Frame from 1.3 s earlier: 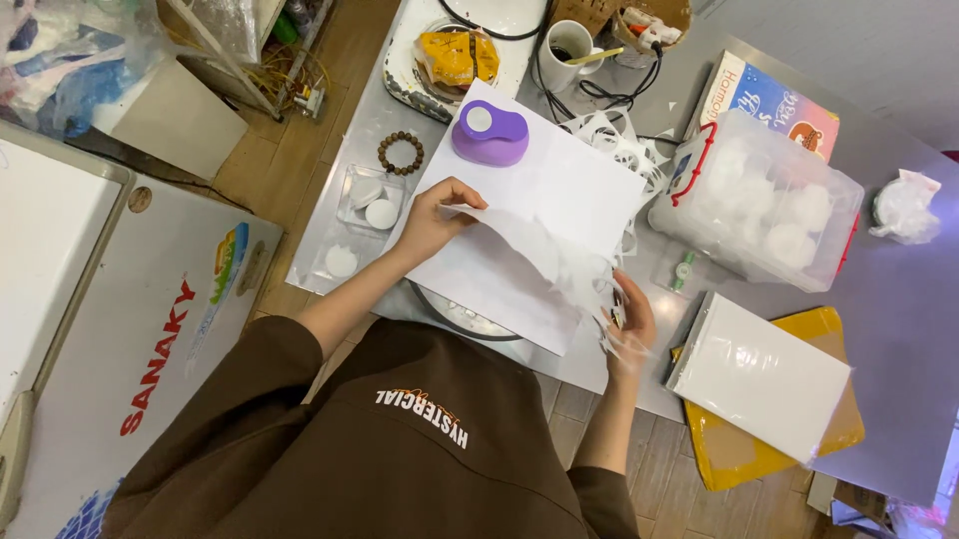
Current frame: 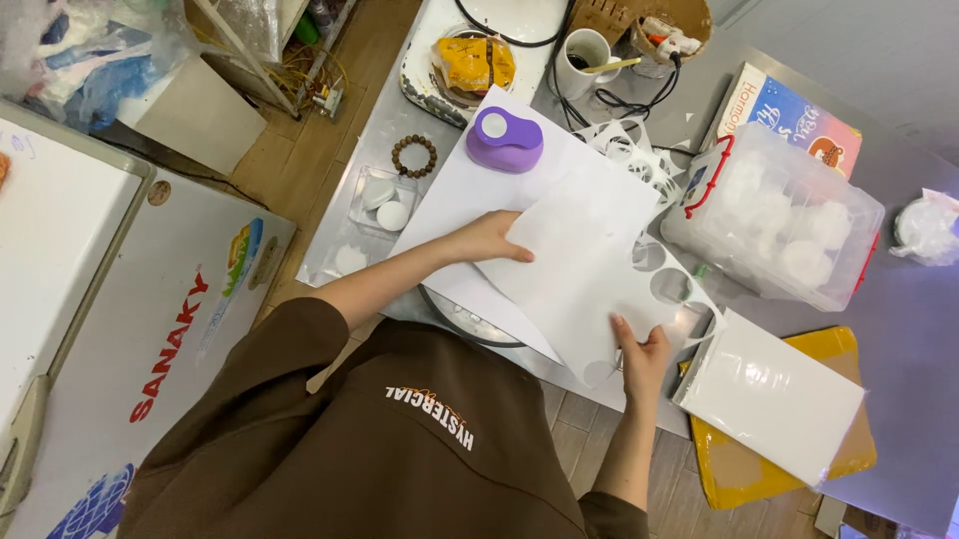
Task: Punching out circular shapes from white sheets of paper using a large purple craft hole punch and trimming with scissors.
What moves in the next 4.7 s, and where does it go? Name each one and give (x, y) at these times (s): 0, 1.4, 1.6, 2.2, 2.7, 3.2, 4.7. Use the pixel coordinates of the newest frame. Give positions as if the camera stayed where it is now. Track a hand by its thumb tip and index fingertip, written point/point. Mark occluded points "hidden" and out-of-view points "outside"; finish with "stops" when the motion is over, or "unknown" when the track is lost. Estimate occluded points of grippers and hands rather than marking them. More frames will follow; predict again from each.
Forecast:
white paper sheet with circular holes: (599, 277) (595, 280) (591, 279) (566, 262) (569, 262) (563, 267) (596, 255)
purple craft hole punch: (505, 141) (517, 203) (521, 202) (535, 192) (546, 181) (552, 173) (568, 179)
plain white paper sheet: (517, 217) (517, 217) (517, 217) (517, 217) (517, 217) (535, 217) (523, 242)
left hand: (529, 260)/(541, 233) (493, 226)/(533, 190) (497, 224)/(536, 189) (519, 220)/(549, 178) (540, 210)/(546, 171) (546, 201)/(563, 165) (563, 202)/(579, 180)
right hand: (618, 325)/(628, 337) (631, 328)/(634, 320) (623, 315)/(626, 309) (605, 283)/(607, 275) (607, 285)/(607, 279) (602, 289)/(607, 279) (621, 284)/(626, 281)

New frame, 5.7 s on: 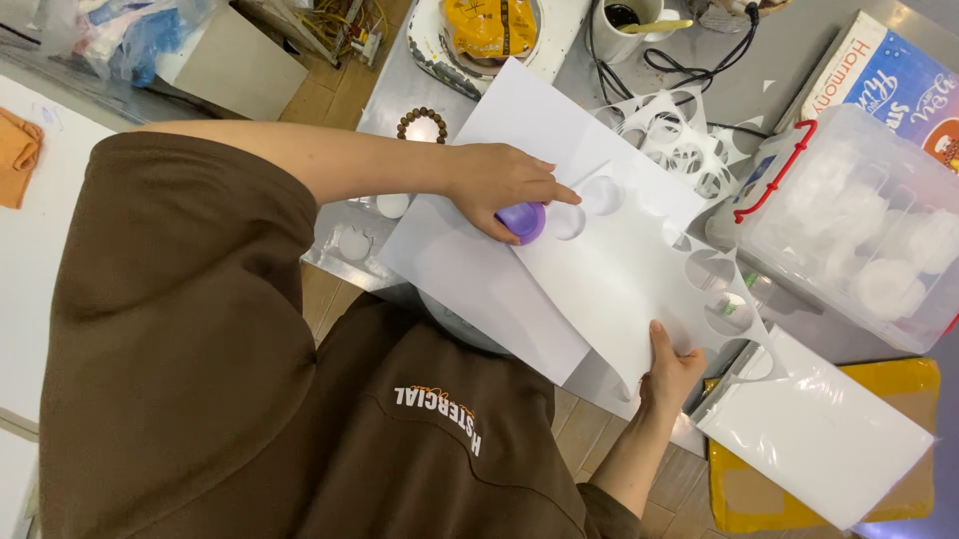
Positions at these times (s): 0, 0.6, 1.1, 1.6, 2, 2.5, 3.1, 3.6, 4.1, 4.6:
white paper sheet with circular holes: (629, 277) (616, 250) (619, 242) (641, 284) (657, 353) (659, 366) (635, 363) (630, 346) (607, 329) (603, 320)
purple craft hole punch: (518, 219) (519, 220) (524, 219) (513, 225) (493, 228) (519, 157) (538, 171) stops
small stack of white paper circles: hidden hidden hidden hidden hidden (483, 235) (475, 233) (470, 231) (392, 229) (305, 226)
left hand: (515, 239)/(576, 197) (533, 227)/(576, 199) (534, 213)/(542, 208) (523, 245)/(561, 207) (486, 237)/(500, 208) (528, 166)/(518, 124) (473, 244)/(529, 223) (466, 233)/(482, 216) (358, 188)/(355, 179) (455, 326)/(458, 278)
right hand: (657, 324)/(672, 316) (640, 292)/(649, 289) (642, 292)/(650, 289) (659, 333)/(669, 328) (675, 403)/(695, 394) (671, 419)/(694, 413) (637, 410)/(665, 396) (632, 396)/(659, 380) (614, 379)/(635, 361) (599, 381)/(614, 379)

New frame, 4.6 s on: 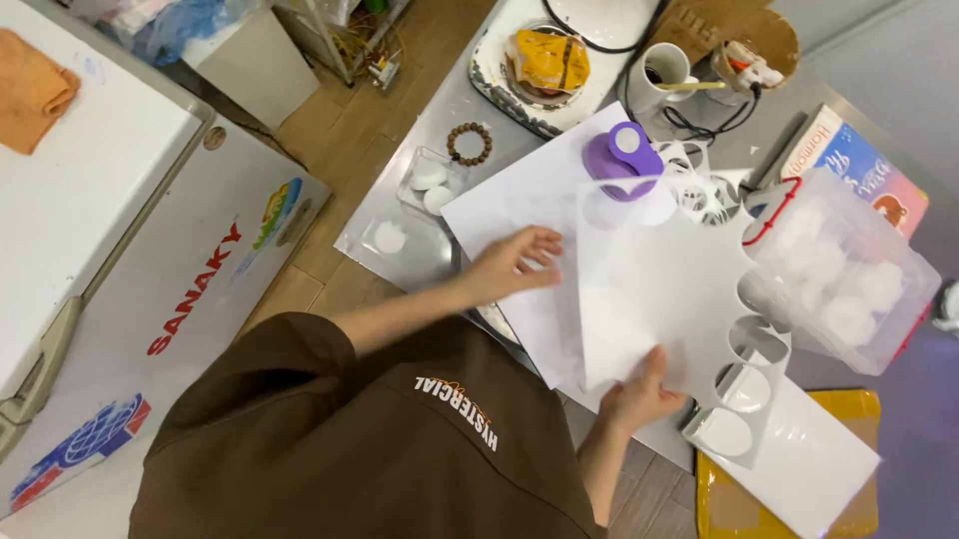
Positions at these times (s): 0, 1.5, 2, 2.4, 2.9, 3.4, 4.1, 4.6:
white paper sheet with circular holes: (664, 296) (609, 319) (583, 300) (575, 282) (577, 272) (567, 270) (581, 242) (581, 248)
purple craft hole punch: (623, 159) (599, 193) (573, 227) (577, 223) (583, 214) (589, 207) (588, 204) (582, 214)
plain white paper sheet: (562, 232) (554, 232) (580, 209) stops
left hand: (554, 279)/(558, 239) (579, 212)/(628, 176) (552, 251)/(598, 213) (564, 249)/(594, 205) (591, 232)/(597, 200) (590, 227)/(625, 182) (585, 225)/(630, 178) (584, 229)/(604, 203)
right hand: (660, 349)/(670, 350) (634, 342)/(638, 337) (606, 319)/(613, 312) (595, 294)/(599, 285) (598, 289)/(599, 284) (594, 285)/(598, 283) (614, 254)/(618, 255) (610, 258)/(614, 260)

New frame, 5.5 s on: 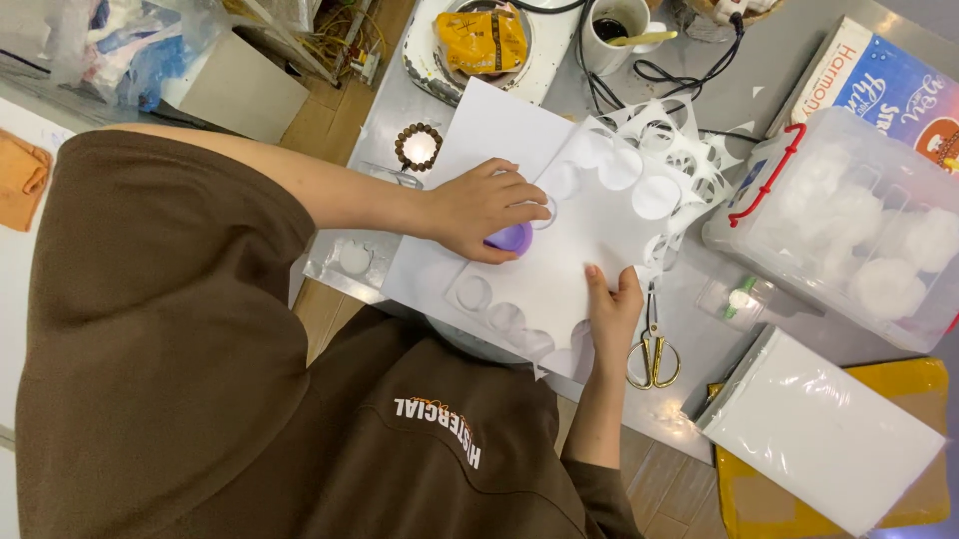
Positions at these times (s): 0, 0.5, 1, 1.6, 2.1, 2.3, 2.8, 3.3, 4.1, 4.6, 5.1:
white paper sheet with circular holes: (562, 247) (551, 236) (550, 239) (622, 291) (659, 331) (646, 358) (620, 354) (556, 355) (592, 387) (573, 404) (662, 365)
purple craft hole punch: (508, 235) (510, 236) (502, 250) (459, 291) (387, 358) (305, 399) stops
left hand: (510, 256)/(543, 219) (508, 259)/(547, 213) (500, 263)/(526, 240) (505, 261)/(533, 218) (500, 265)/(502, 239) (524, 322)/(513, 303) (488, 367)/(497, 351) (467, 342)/(469, 326) (470, 404)/(489, 359) (425, 414)/(448, 292) (457, 345)/(469, 256)
right hand: (591, 266)/(598, 271) (580, 250)/(587, 254) (575, 255)/(583, 268) (635, 317)/(637, 329) (656, 367)/(669, 368) (651, 385)/(681, 378) (624, 385)/(648, 377) (584, 376)/(607, 356) (592, 386)/(591, 357) (592, 394)/(591, 361) (633, 395)/(610, 384)

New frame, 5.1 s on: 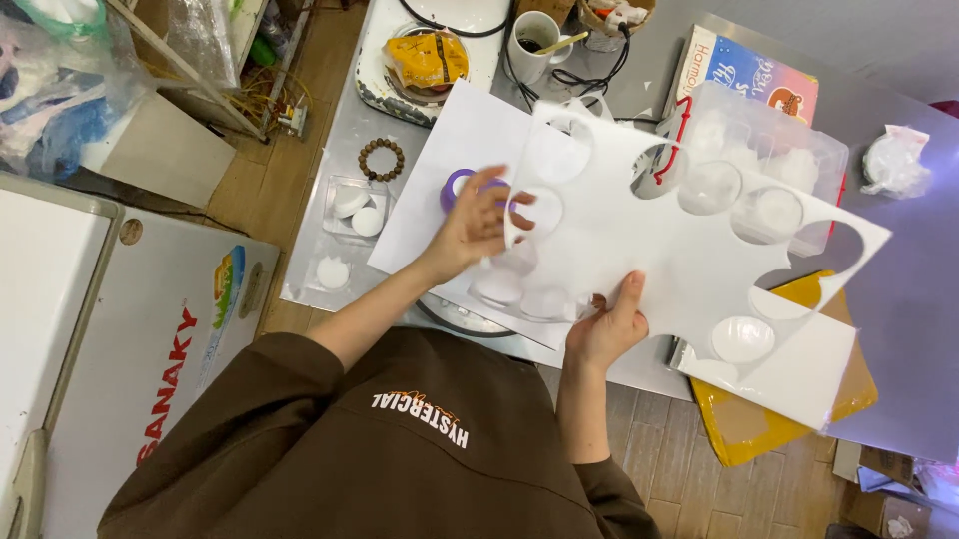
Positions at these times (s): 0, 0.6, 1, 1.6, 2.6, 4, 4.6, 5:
white paper sheet with circular holes: (659, 247) (573, 196) (536, 192) (523, 200) (479, 189) (597, 178) (638, 199) (639, 211)
gold-handled scissors: (633, 325) (633, 325) (633, 325) hidden (615, 299) (691, 287) (704, 281) (707, 281)
left hand: (507, 243)/(506, 170) (564, 253)/(564, 239) (563, 253)/(560, 274) (548, 244)/(557, 265) (515, 224)/(530, 250) (639, 229)/(639, 234) (666, 261)/(671, 268) (670, 267)/(674, 281)
right hand: (642, 278)/(620, 280) (633, 296)/(608, 271) (606, 282)/(606, 281) (586, 285)/(628, 275) (622, 329)/(631, 302) (717, 322)/(662, 281) (682, 288)/(685, 261) (690, 281)/(673, 265)

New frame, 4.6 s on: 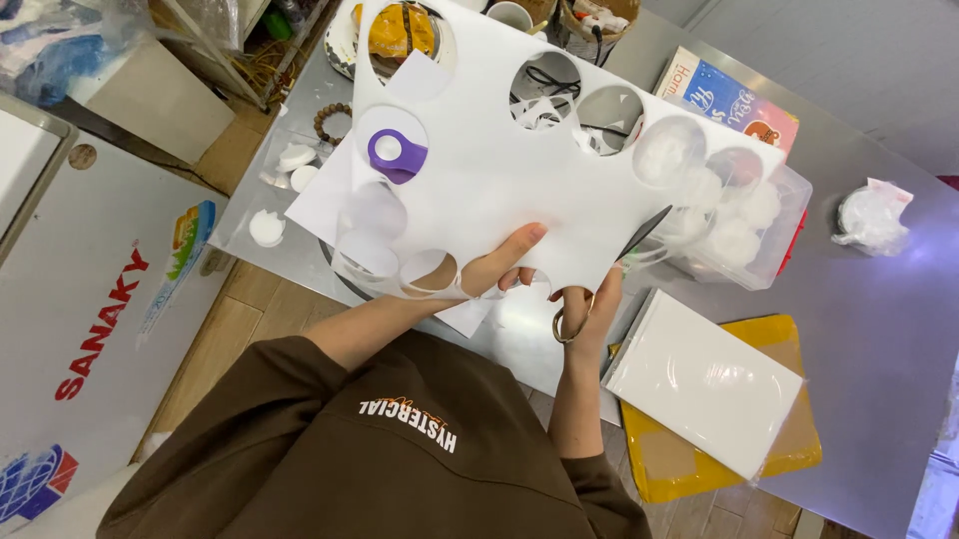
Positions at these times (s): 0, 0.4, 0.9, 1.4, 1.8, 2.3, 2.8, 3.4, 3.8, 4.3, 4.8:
white paper sheet with circular holes: (524, 162) (520, 173) (491, 150) (519, 149) (515, 150) (527, 166) (537, 185) (546, 221) (545, 224) (542, 229) (539, 232)
gold-handled scissors: (607, 273) (611, 273) (621, 287) (605, 313) (597, 317) (587, 314) (589, 293) (594, 281) stops
left hand: (542, 230)/(563, 247) (541, 235)/(560, 259) (509, 202)/(509, 224) (514, 225)/(510, 229) (512, 227)/(470, 252) (511, 246)/(469, 261) (515, 264)/(494, 278) (510, 289)/(490, 294) (513, 292)/(488, 299) (510, 296)/(484, 298) (506, 298)/(486, 302)
right hand: (576, 272)/(585, 246) (584, 266)/(576, 250) (633, 323)/(595, 299) (616, 350)/(577, 316) (579, 332)/(572, 331) (557, 313)/(558, 304) (567, 297)/(559, 282) (558, 292)/(567, 262) (555, 289)/(566, 263) (551, 293)/(562, 266) (550, 294)/(557, 271)

